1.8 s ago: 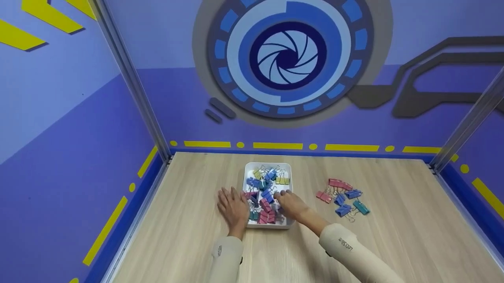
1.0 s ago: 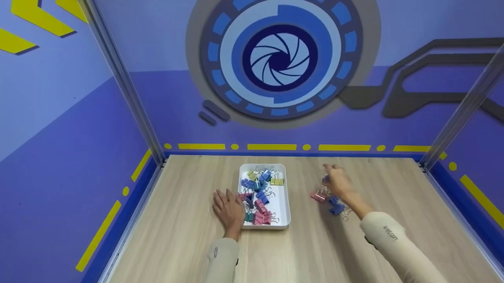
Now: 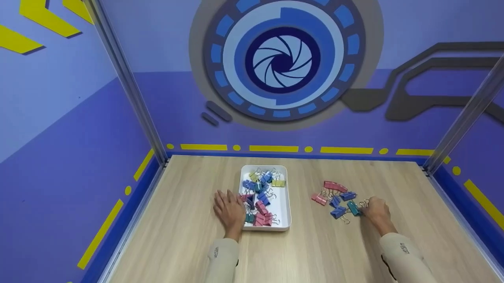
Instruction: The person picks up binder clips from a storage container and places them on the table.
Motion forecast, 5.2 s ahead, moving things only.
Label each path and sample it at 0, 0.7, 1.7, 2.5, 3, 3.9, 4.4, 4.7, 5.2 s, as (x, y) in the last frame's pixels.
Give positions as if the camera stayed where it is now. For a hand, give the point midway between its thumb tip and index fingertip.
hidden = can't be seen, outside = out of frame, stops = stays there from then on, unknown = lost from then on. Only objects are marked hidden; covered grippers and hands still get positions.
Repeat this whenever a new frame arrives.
blue binder clip: (264, 199) (264, 199) (272, 205) (272, 208) (277, 192) (361, 210) (359, 211) stops
right hand: (367, 212) (320, 181) (276, 207) (274, 211) (279, 196) (364, 211) (360, 221) (355, 216) (320, 206)

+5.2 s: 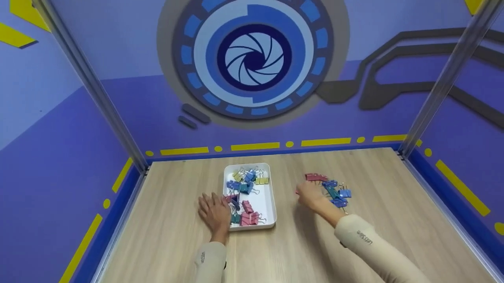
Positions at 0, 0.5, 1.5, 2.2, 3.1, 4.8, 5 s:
pink binder clip: (254, 218) (254, 218) (257, 219) (258, 218) (265, 196) hidden hidden
right hand: (303, 199) (259, 212) (261, 220) (261, 220) (268, 201) (342, 187) (323, 175)

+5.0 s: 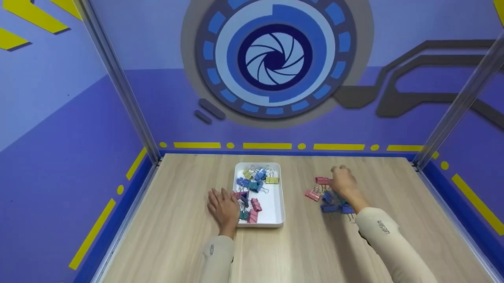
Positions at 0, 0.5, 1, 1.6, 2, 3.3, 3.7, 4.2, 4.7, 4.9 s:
pink binder clip: (256, 204) (256, 204) (255, 204) (255, 206) (262, 209) (342, 165) hidden hidden hidden hidden
right hand: (334, 179) (277, 189) (260, 205) (258, 207) (263, 212) (337, 173) (374, 197) (377, 208) (350, 191) (323, 183)

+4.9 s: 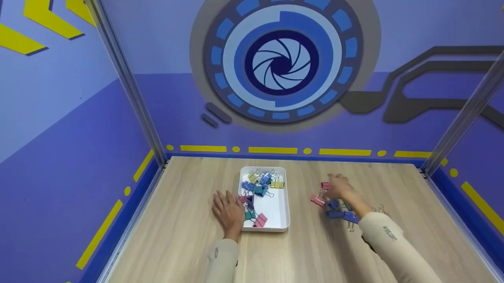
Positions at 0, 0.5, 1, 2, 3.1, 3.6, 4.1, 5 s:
pink binder clip: (261, 220) (261, 220) (258, 219) (279, 201) (282, 199) (338, 185) hidden hidden
teal binder clip: (250, 215) (250, 215) (250, 215) (265, 209) (273, 216) stops
right hand: (329, 188) (270, 203) (258, 222) (280, 213) (280, 207) (337, 190) (391, 213) (390, 219)

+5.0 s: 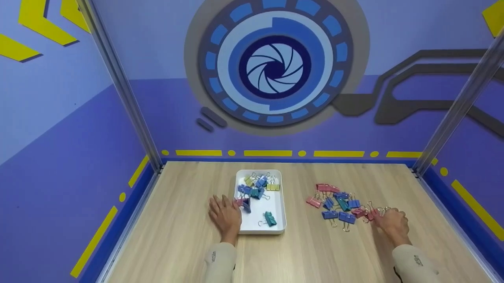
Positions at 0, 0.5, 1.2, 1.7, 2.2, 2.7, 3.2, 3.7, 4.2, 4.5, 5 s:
teal binder clip: (270, 219) (270, 219) (270, 219) (270, 219) (269, 221) (269, 220) (298, 184) (348, 179) (359, 196) stops
right hand: (384, 218) (380, 216) (319, 190) (269, 217) (269, 224) (269, 222) (297, 188) (349, 180) (362, 199) (363, 202) (354, 187)

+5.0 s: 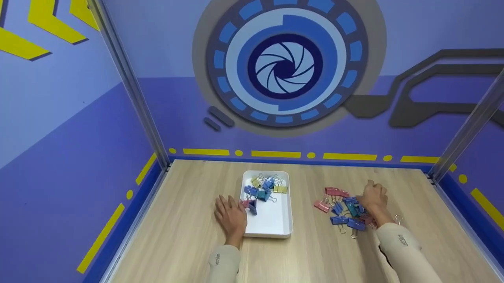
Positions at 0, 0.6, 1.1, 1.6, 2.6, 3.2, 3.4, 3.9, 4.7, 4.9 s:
right hand: (365, 192) (303, 179) (291, 187) (286, 193) (282, 200) (279, 203) (280, 204) (285, 197) (360, 200) (381, 209)

